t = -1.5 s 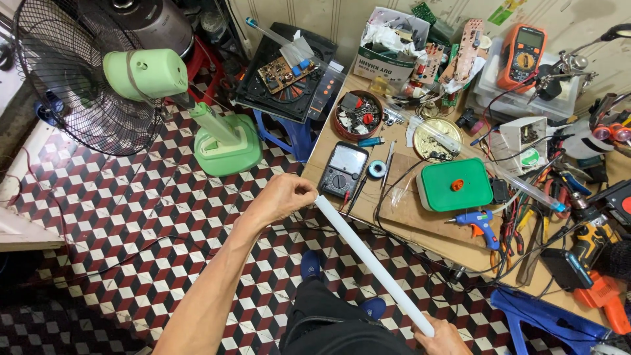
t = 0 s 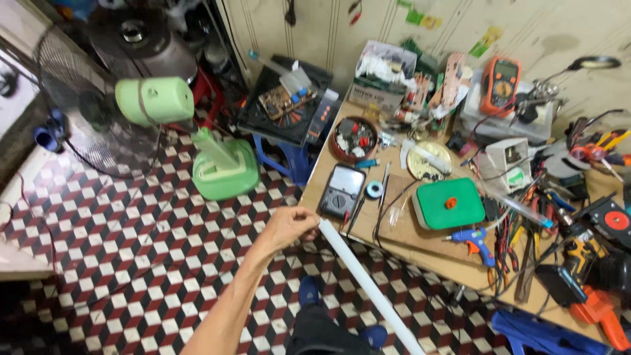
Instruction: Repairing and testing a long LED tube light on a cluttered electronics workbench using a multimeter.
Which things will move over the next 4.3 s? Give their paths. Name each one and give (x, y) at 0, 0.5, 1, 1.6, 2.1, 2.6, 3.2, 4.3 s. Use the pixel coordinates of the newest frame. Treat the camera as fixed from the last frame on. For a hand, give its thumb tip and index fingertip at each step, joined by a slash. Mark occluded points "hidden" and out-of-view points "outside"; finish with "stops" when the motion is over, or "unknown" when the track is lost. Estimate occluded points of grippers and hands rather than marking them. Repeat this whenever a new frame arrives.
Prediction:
white LED tube light: (389, 316) (364, 276) (402, 316) (423, 273) (477, 179) (453, 180) (441, 157) (425, 177)
clear tube with blue end caps: (404, 141) (404, 141) (404, 141) (404, 141) (404, 141) (404, 141) (404, 141) (360, 129)
left hand: (315, 219)/(318, 223) (304, 209)/(307, 212) (310, 193)/(338, 202) (299, 171)/(304, 175) unknown

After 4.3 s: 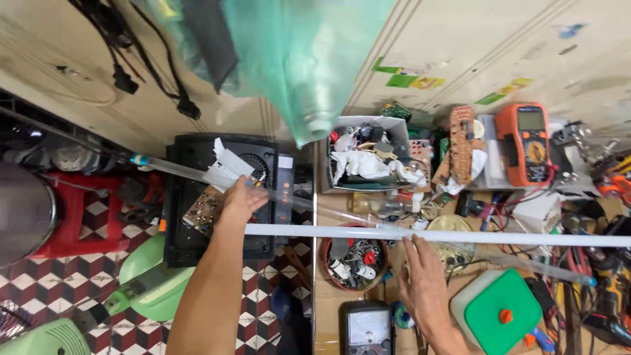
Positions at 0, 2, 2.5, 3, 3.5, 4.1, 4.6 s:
clear tube with blue end caps: (350, 217) outside outside outside outside hidden hidden
left hand: (243, 175)/(253, 184) (71, 307)/(85, 281) outside outside outside outside outside
right hand: (406, 271)/(409, 238) (519, 301)/(503, 288) outside outside outside outside unknown

